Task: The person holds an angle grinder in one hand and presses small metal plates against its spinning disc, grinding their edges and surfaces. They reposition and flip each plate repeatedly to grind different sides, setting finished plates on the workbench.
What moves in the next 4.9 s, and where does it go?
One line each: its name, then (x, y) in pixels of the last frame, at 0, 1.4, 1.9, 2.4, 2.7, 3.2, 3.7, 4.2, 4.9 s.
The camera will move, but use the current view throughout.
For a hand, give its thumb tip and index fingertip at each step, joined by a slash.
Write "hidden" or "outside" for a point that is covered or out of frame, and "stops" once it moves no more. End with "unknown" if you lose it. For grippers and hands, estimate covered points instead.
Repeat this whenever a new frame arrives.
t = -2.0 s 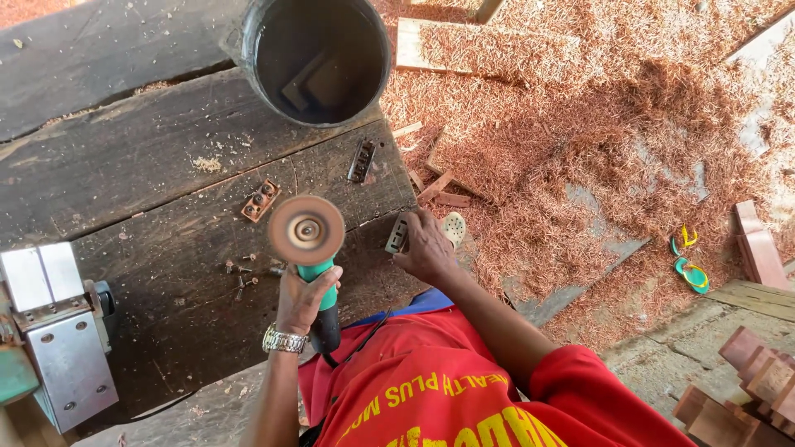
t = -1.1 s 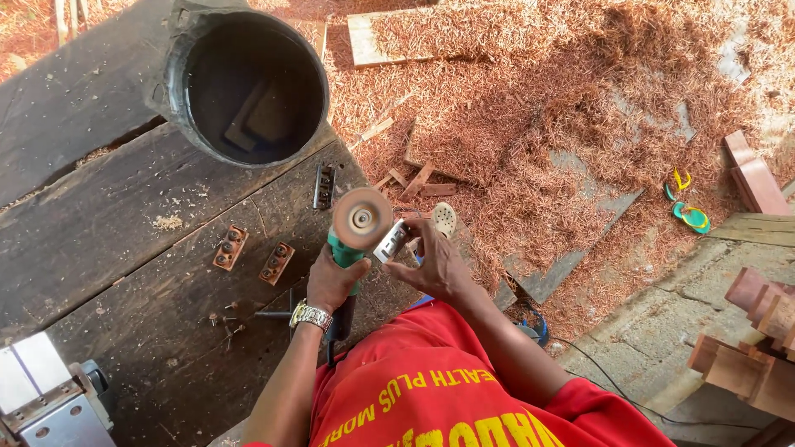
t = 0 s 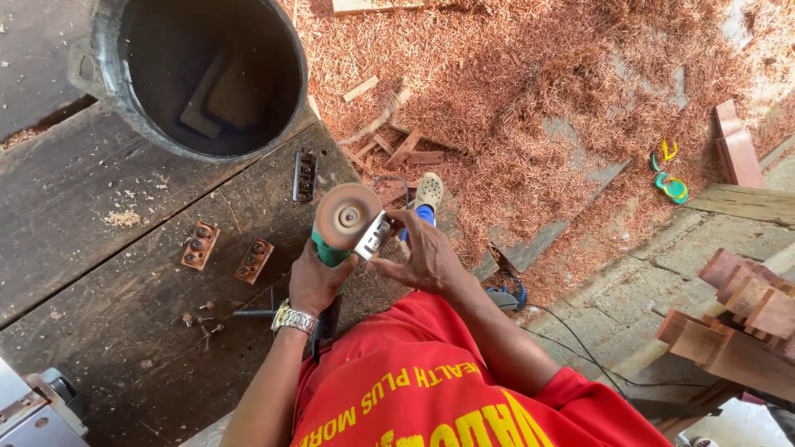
slotted silver metal plate: (374, 236) (375, 231) (377, 227) (380, 218) (383, 215) (389, 210) (394, 205) (399, 203) (378, 231)
right hand: (372, 269)/(390, 212) (371, 262)/(389, 208) (371, 258)/(391, 206) (374, 249)/(394, 200) (377, 245)/(397, 196) (381, 237)/(404, 196) (384, 232)/(410, 192) (392, 227)/(416, 191) (376, 262)/(395, 207)

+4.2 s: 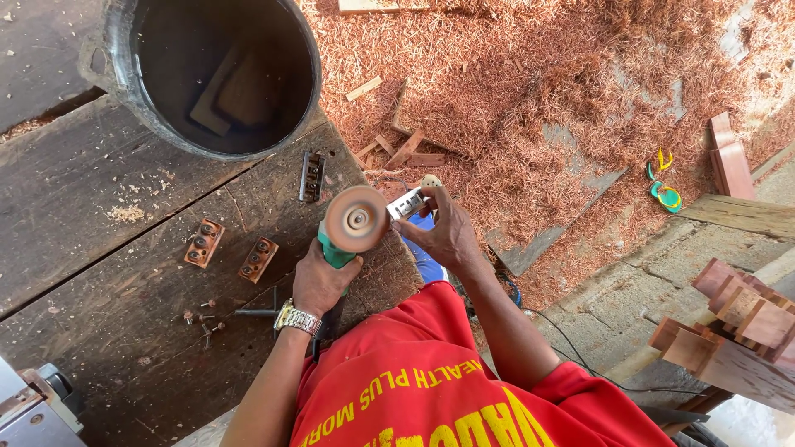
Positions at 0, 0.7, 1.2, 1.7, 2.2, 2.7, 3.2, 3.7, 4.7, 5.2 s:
slotted silver metal plate: (406, 205) (385, 232) (381, 235) (379, 234) (382, 231) (385, 227) (389, 222) (393, 217) (403, 206) (407, 203)
right hand: (399, 228)/(423, 193) (382, 263)/(403, 208) (378, 267)/(396, 209) (377, 265)/(394, 209) (376, 264)/(397, 209) (379, 259)/(398, 209) (384, 252)/(404, 203) (387, 247)/(408, 201) (396, 233)/(418, 195) (399, 229)/(424, 191)

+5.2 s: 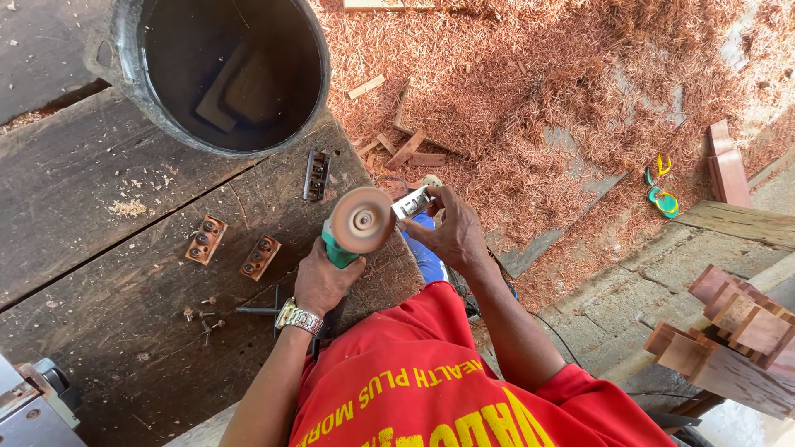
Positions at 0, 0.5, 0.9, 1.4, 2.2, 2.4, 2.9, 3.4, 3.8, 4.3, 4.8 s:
slotted silver metal plate: (412, 202) (447, 202) (466, 207) (468, 216) (467, 221) (464, 222) (460, 227) (464, 206) (428, 108) (370, 66) (316, 26)
left hand: (366, 261)/(334, 232) (364, 261)/(332, 237) (364, 264)/(332, 237) (362, 264)/(334, 239) (362, 264)/(331, 240) (362, 265)/(332, 240) (362, 265)/(332, 239) (365, 263)/(337, 234) (366, 263)/(336, 245) (369, 263)/(343, 246) (370, 264)/(348, 244)
right hand: (403, 229)/(430, 191) (460, 216)/(433, 209) (496, 207)/(461, 206) (492, 208)/(461, 215) (485, 214)/(460, 219) (483, 214)/(458, 218) (477, 218)/(454, 226) (491, 200)/(467, 215) (457, 115)/(406, 97) (309, 121)/(333, 78) (312, 36)/(331, 14)

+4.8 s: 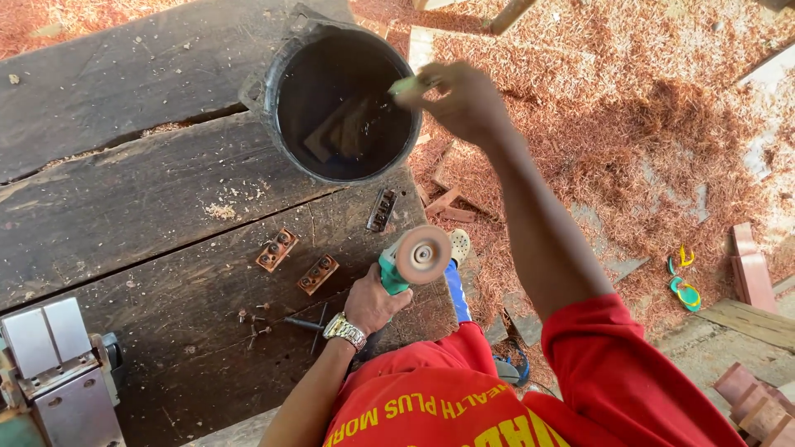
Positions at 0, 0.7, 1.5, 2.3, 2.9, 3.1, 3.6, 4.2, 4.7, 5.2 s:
slotted silver metal plate: (409, 88) (467, 260) (438, 274) (436, 274) (436, 273) (436, 273) (439, 270) (442, 267) (445, 262) (450, 258)
left hand: (411, 296)/(392, 274) (408, 294)/(377, 261) (409, 294)/(379, 270) stops
right hand: (407, 96)/(421, 80) (460, 284)/(483, 247) (428, 303)/(456, 256) (427, 302)/(453, 258) (427, 302)/(454, 257) (428, 301)/(453, 256) (429, 299)/(455, 256) (432, 291)/(458, 253) (435, 287)/(464, 251) (437, 282)/(467, 249)

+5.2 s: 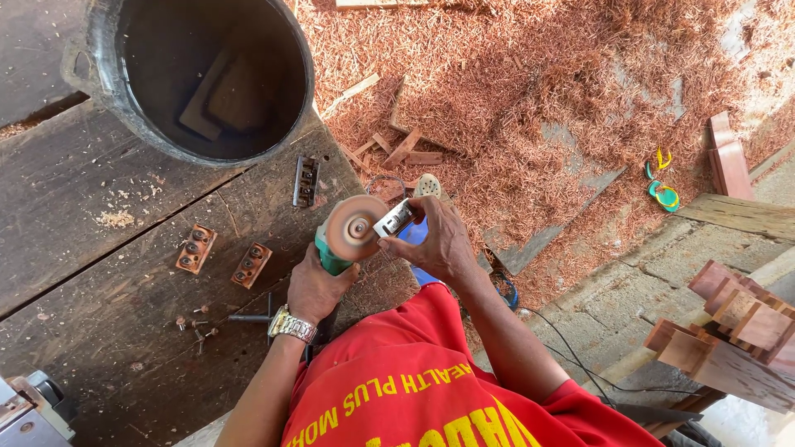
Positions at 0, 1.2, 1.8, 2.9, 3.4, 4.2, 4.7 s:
slotted silver metal plate: (394, 220) (405, 211) (412, 207) (380, 242) (380, 241) (384, 235) (386, 229)
right hand: (383, 248)/(412, 206) (392, 236)/(422, 200) (400, 230)/(431, 198) (374, 279)/(395, 220) (374, 278)/(395, 221) (380, 267)/(399, 217) (382, 262)/(403, 212)

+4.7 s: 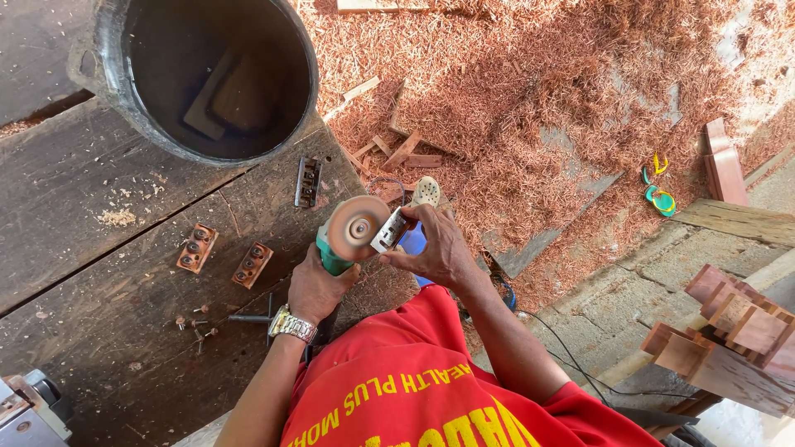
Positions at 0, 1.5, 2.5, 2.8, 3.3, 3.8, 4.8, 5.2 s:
slotted silver metal plate: (389, 231) (403, 213) (456, 212) (457, 215) (454, 222) (452, 216) (446, 221) (445, 227)
right hand: (385, 263)/(406, 214) (392, 240)/(422, 200) (488, 211)/(444, 213) (482, 213)/(453, 214) (477, 216)/(450, 221) (484, 214)/(435, 214) (476, 204)/(437, 210) (466, 213)/(454, 209)

